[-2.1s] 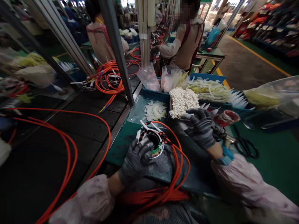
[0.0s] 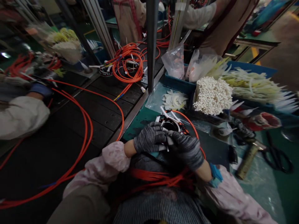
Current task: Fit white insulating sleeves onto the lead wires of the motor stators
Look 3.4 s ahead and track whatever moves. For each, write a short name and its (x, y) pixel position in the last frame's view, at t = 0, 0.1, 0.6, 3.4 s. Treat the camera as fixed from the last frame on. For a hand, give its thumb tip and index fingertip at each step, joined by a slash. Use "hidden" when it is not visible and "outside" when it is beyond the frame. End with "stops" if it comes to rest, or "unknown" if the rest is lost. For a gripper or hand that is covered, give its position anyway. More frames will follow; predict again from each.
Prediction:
motor stator with orange cables: (169, 129) (169, 129) (170, 129) (169, 150)
black-handled pick tool: (233, 153) (233, 153) (233, 153) (196, 191)
left hand: (169, 147)/(168, 142) (169, 147)/(168, 142) (167, 147)/(169, 142) (163, 164)/(164, 127)
right hand: (169, 136)/(167, 134) (171, 134)/(167, 133) (172, 139)/(171, 137) (187, 191)/(176, 172)

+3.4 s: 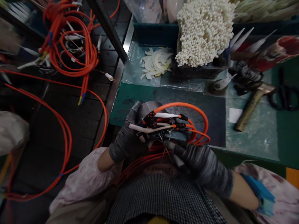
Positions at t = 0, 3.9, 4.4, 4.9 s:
motor stator with orange cables: (154, 124) hidden (159, 122) (148, 105)
black-handled pick tool: (177, 161) hidden (253, 112) hidden
white cable tie: hidden hidden (170, 147) (153, 120)

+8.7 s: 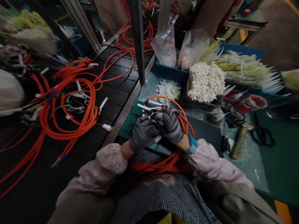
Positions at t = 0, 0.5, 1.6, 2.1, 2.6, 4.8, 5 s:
motor stator with orange cables: (156, 120) (160, 121) (167, 135) (165, 137) (171, 135) (171, 138) (174, 137)
small white glue bottle: (217, 117) (217, 117) (217, 117) (217, 117) (217, 117) (178, 155) (182, 155)
white cable tie: hidden hidden (165, 168) (165, 170) (170, 168) (174, 169) (177, 168)
right hand: (155, 123)/(150, 126) (177, 128)/(173, 127) (169, 153)/(164, 151) (168, 156)/(165, 152) (189, 150)/(180, 145) (174, 155)/(168, 151) (180, 154)/(173, 149)

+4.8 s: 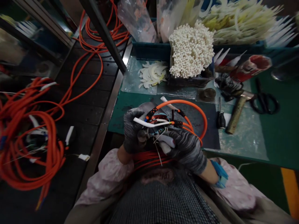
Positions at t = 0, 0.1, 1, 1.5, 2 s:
motor stator with orange cables: (153, 124) (154, 124) (170, 111) (165, 114) (148, 121)
small white glue bottle: (167, 140) (171, 139) (181, 121) (223, 104) (212, 89)
white cable tie: (158, 155) (159, 154) (165, 146) (168, 142) (150, 150)
left hand: (145, 134)/(147, 113) (148, 133)/(151, 114) (179, 97)/(169, 96) (167, 104)/(164, 100) (141, 131)/(141, 110)
right hand: (161, 141)/(156, 138) (167, 139)/(161, 136) (176, 121)/(178, 119) (214, 105)/(211, 99) (211, 99)/(220, 90)

